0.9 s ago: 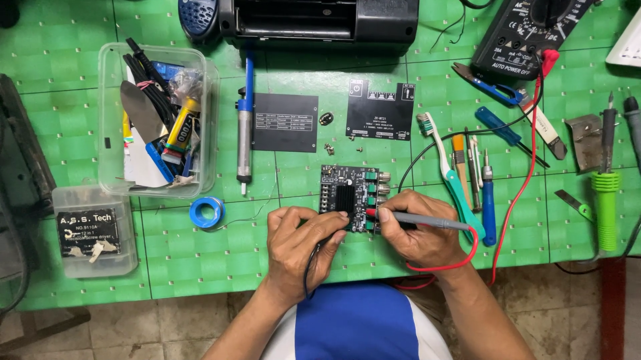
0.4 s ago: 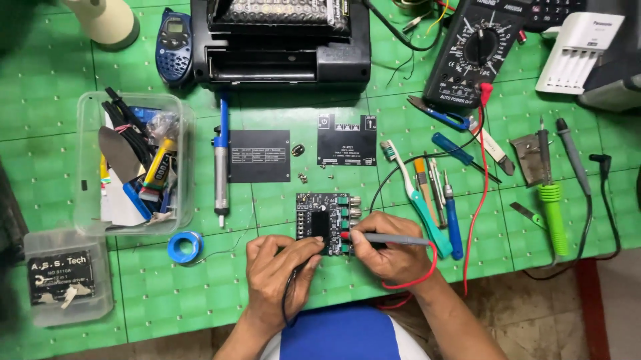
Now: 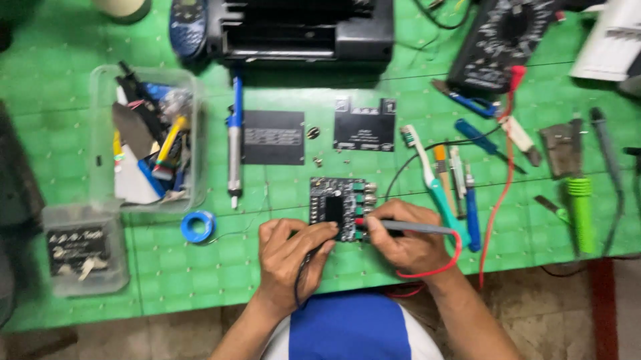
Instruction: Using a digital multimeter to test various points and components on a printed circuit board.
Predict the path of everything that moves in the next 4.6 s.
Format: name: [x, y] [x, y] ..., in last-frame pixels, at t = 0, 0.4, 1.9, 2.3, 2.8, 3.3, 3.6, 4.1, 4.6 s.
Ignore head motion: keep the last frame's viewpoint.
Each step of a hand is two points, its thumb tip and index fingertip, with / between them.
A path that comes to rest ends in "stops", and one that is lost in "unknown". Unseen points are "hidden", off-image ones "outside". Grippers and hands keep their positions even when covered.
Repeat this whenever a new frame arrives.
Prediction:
grey test probe with red lead: [409, 227] [415, 226] [402, 233] [405, 231] [517, 138] [515, 36] [512, 25] [513, 25] [521, 16]
black digital multimeter: [506, 35] [506, 35] [506, 35] [506, 35] [506, 35] [531, 5] [524, 3] [519, 7] [516, 9]
test probe with black lead: [309, 255] [306, 258] [316, 262] [319, 262] [305, 266] [301, 258] [297, 250] stops
left hand: [332, 241]/[336, 231] [329, 240]/[332, 231] [337, 245]/[339, 234] [340, 246]/[341, 232] [325, 254]/[329, 239] [323, 245]/[328, 232] [320, 238]/[325, 226] [316, 234]/[321, 223] [315, 233]/[322, 224]
right hand: [370, 219]/[373, 220] [375, 216]/[381, 218] [366, 220]/[370, 223] [368, 220]/[374, 225] [513, 131]/[498, 120] [511, 39]/[535, 41] [505, 33]/[528, 40] [502, 32]/[516, 53] [507, 26]/[509, 63]

